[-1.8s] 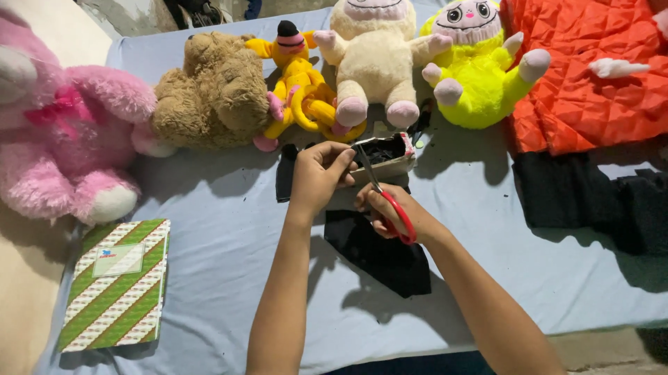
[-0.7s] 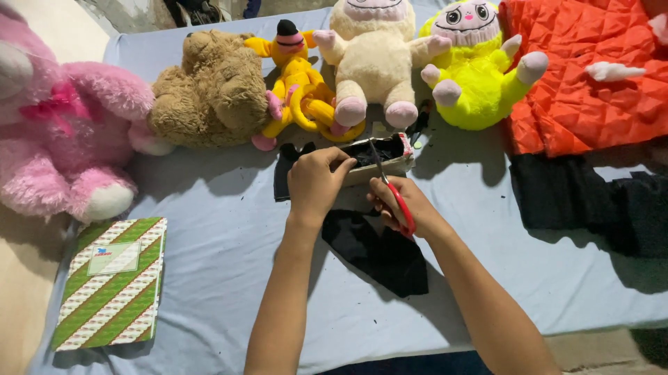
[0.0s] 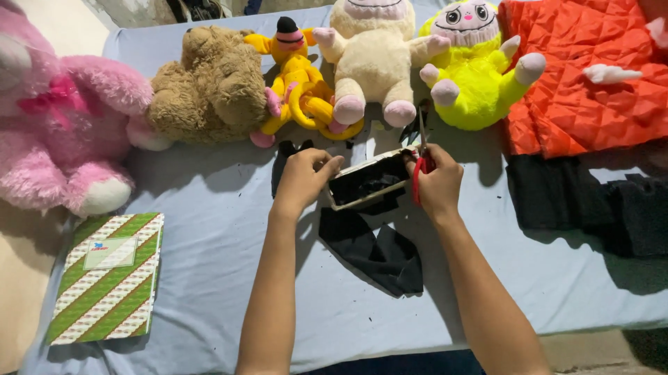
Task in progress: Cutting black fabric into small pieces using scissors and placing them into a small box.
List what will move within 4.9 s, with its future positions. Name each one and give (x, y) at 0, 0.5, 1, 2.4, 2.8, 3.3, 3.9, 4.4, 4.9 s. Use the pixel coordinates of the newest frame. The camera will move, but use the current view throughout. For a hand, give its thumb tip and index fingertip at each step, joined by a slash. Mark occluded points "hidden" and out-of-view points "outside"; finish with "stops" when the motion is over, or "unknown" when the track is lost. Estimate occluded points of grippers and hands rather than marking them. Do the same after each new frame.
red-handled scissors: (421, 159) (434, 159) (433, 159) (413, 170) (421, 164) (395, 178) (375, 185) (391, 203) (389, 208)
small cardboard box: (369, 180) (380, 179) (377, 178) (355, 162) stops
small black fabric strip: (380, 207) (380, 207) (380, 207) (350, 183) (342, 185) (338, 181) (334, 168) (336, 173) (350, 179)
left hand: (341, 157)/(338, 168) (347, 145)/(346, 147) (332, 154)/(332, 153) (359, 183)/(342, 189) (340, 177)/(341, 169) (342, 179)/(341, 164) (338, 164)/(336, 146) (339, 178)/(334, 159) (352, 187)/(350, 161)
right hand: (404, 160)/(414, 151) (421, 161)/(428, 154) (417, 158)/(426, 155) (389, 162)/(409, 153) (402, 156)/(413, 149) (379, 182)/(387, 164) (377, 192)/(368, 166) (376, 208)/(374, 209) (373, 217)/(367, 204)

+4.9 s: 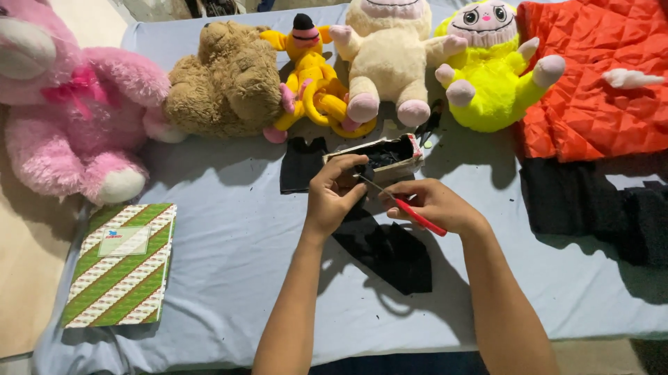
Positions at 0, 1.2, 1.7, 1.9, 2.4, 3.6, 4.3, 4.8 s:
red-handled scissors: (402, 205) (411, 206) (416, 186) (413, 184) (405, 180) (412, 189) (406, 211) (404, 210)
small black fabric strip: (364, 174) (366, 193) (358, 171) (341, 170) (379, 185) (349, 178) (364, 186) (363, 184)
left hand: (366, 182)/(365, 156) (367, 188)/(370, 176) (356, 174)/(356, 157) (345, 169)/(344, 147) (381, 188)/(374, 155) (353, 173)/(350, 160) (366, 194)/(368, 172) (367, 193)/(366, 170)
right hand: (386, 213)/(380, 199) (396, 213)/(381, 215) (408, 182)/(391, 192) (407, 178)/(392, 185) (385, 182)/(387, 173) (393, 192)/(387, 187) (385, 224)/(381, 212) (387, 221)/(381, 213)

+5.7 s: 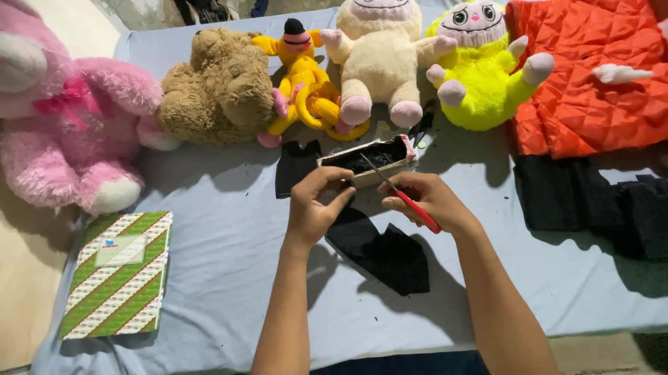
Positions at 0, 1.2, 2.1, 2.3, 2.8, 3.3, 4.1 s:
red-handled scissors: (402, 196) (374, 169) (404, 182) (404, 179) (410, 193) (405, 211) (413, 201)
small black fabric scrap: hidden hidden (375, 182) (376, 184) (353, 187) (353, 187) (337, 181)
left hand: (356, 189)/(354, 174) (280, 160)/(275, 159) (372, 188)/(372, 164) (368, 192)/(366, 178) (351, 181)/(355, 173) (356, 196)/(357, 173) (348, 194)/(344, 159)
right hand: (383, 204)/(380, 195) (359, 162)/(362, 158) (377, 180)/(387, 175) (378, 180)/(387, 175) (389, 202)/(395, 194) (384, 222)/(387, 218) (390, 209)/(394, 204)

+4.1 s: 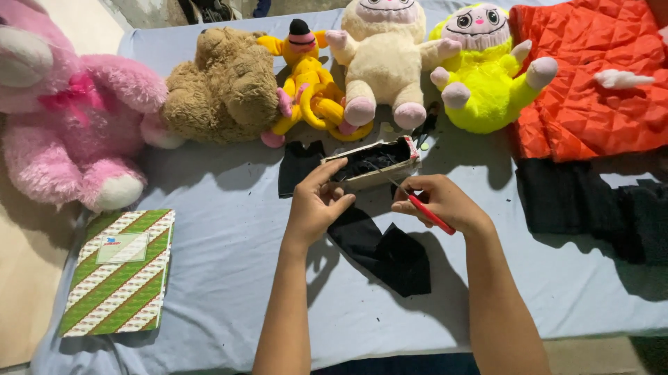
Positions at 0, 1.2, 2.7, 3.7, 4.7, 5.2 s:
red-handled scissors: (416, 203) (410, 206) (408, 207) (407, 217) (398, 219) (413, 206)
small black fabric scrap: (340, 182) (348, 182) (344, 192) (349, 182) (355, 195) (325, 181)
left hand: (351, 196)/(348, 161) (348, 186)/(350, 174) (350, 200)/(348, 161) (349, 189)/(350, 178) (361, 202)/(364, 180) (339, 174)/(339, 166)
right hand: (394, 211)/(397, 206) (386, 213)/(392, 209) (382, 211)/(386, 206) (384, 232)/(391, 222) (372, 229)/(391, 228) (388, 213)/(402, 212)

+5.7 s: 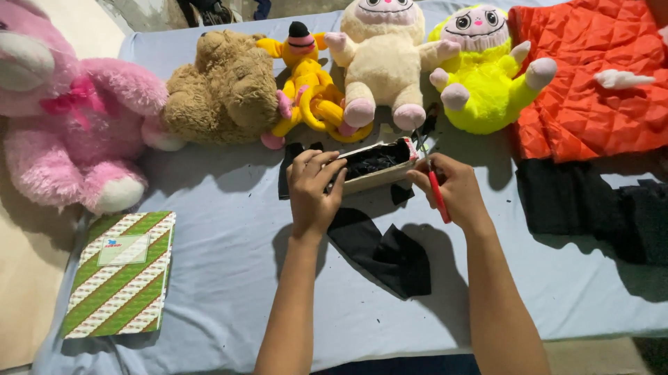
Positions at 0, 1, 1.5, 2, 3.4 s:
red-handled scissors: (432, 179) (429, 167) (404, 180) (406, 195) (404, 188)
small black fabric scrap: (401, 194) (389, 196) (352, 159) (354, 168) (345, 162)
left hand: (345, 169)/(345, 162) (387, 191)/(383, 184) (348, 157)/(349, 149) (361, 174)/(360, 150) (353, 166)/(342, 133)
right hand: (404, 175)/(412, 173) (427, 177)/(431, 143) (398, 188)/(387, 165) (390, 204)/(380, 183) (393, 190)/(379, 193)

